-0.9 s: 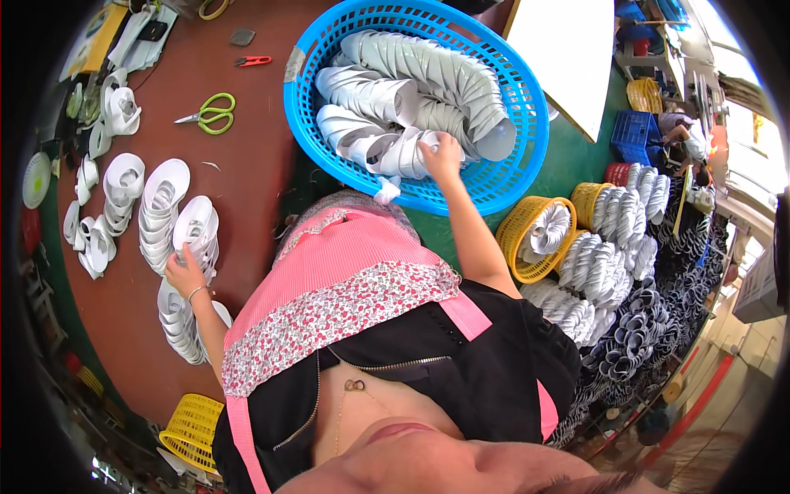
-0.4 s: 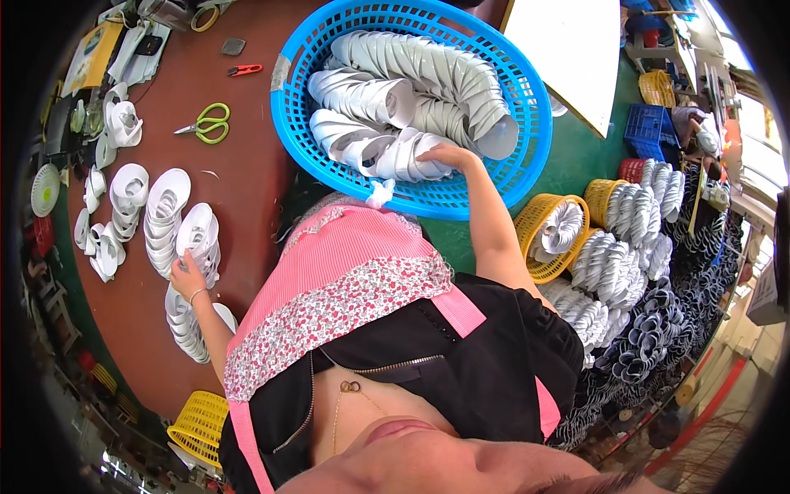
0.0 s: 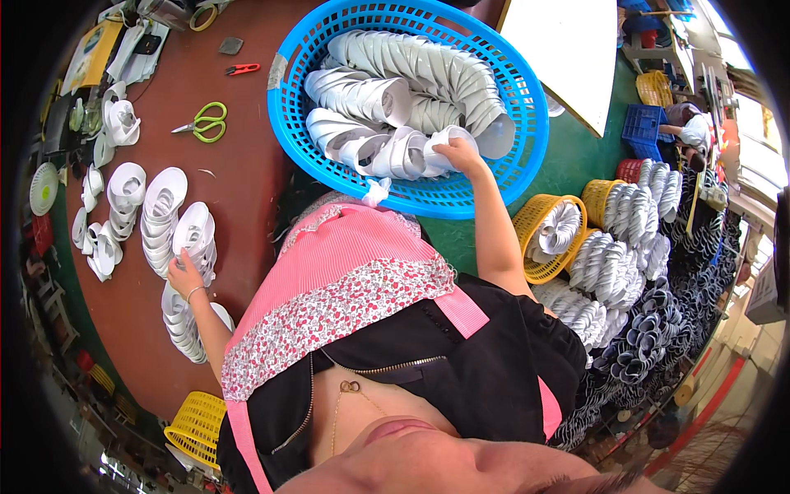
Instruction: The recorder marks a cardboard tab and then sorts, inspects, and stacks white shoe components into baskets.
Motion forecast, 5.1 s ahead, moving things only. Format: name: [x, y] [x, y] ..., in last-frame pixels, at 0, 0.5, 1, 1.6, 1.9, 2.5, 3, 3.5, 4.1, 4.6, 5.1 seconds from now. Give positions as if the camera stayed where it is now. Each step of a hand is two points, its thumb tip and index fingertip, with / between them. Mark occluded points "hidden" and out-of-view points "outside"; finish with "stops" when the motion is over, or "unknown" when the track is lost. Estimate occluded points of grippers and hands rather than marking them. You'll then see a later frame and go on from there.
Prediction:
small bunch of white shoe uppers: [447, 151] [448, 146] [264, 148] [184, 211] [183, 221] [195, 192] [202, 211] [194, 222] stops
nested stack of white shoe uppers: [194, 243] [194, 243] [194, 243] [194, 243] [194, 243] [200, 241] [205, 246] [198, 259] stops
thin white tying strip: hidden hidden hidden hidden hidden hidden hidden hidden [281, 254] [223, 267] [223, 239]
left hand: [182, 251]/[173, 258] [182, 248]/[171, 257] [271, 194]/[242, 184] [199, 255]/[184, 241] [201, 265]/[193, 245] [191, 260]/[188, 264] [208, 263]/[208, 262] [255, 270]/[251, 269] [266, 278]/[275, 266] [244, 250]/[261, 246] [244, 254]/[258, 256]
right hand: [432, 148]/[436, 149] [409, 154]/[429, 148] [278, 182]/[277, 157] [221, 241]/[205, 216] [214, 273]/[189, 237] [196, 218]/[202, 193] [187, 216]/[207, 209] [295, 196]/[297, 198] [280, 256]/[286, 264] [220, 245]/[228, 256] [180, 210]/[184, 216]

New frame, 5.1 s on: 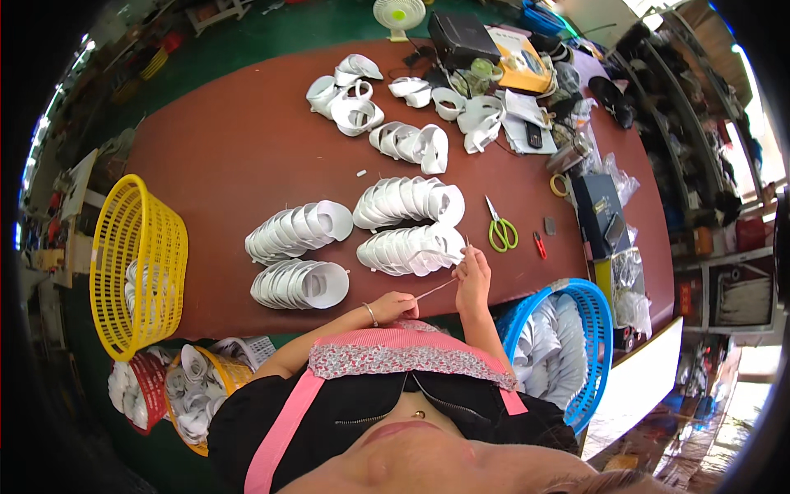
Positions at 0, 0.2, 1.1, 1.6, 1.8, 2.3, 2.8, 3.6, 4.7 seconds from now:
small bunch of white shoe uppers: [434, 247] [434, 247] [428, 256] [441, 238] [441, 238] [441, 238] [425, 251] [440, 260] [467, 275]
nested stack of white shoe uppers: [390, 252] [390, 252] [389, 257] [387, 251] [387, 251] [387, 251] [389, 257] [408, 272] [425, 294]
thin white tying strip: [438, 288] [442, 289] [431, 289] [444, 271] [445, 274] [440, 284] [425, 280] hidden hidden
left hand: [415, 303]/[414, 316] [418, 301]/[417, 311] [349, 246]/[341, 249] [419, 223]/[433, 237] [428, 234]/[430, 251] [442, 265]/[445, 284] [350, 241]/[342, 249] [393, 275]/[404, 276] [407, 323]/[430, 302]
right hand: [471, 249]/[463, 252] [476, 250]/[467, 244] [443, 243]/[439, 241] [442, 252]/[435, 254] [446, 232]/[436, 235] [458, 254]/[448, 255] [431, 248]/[430, 248] [438, 278]/[426, 274] [457, 310]/[446, 294]

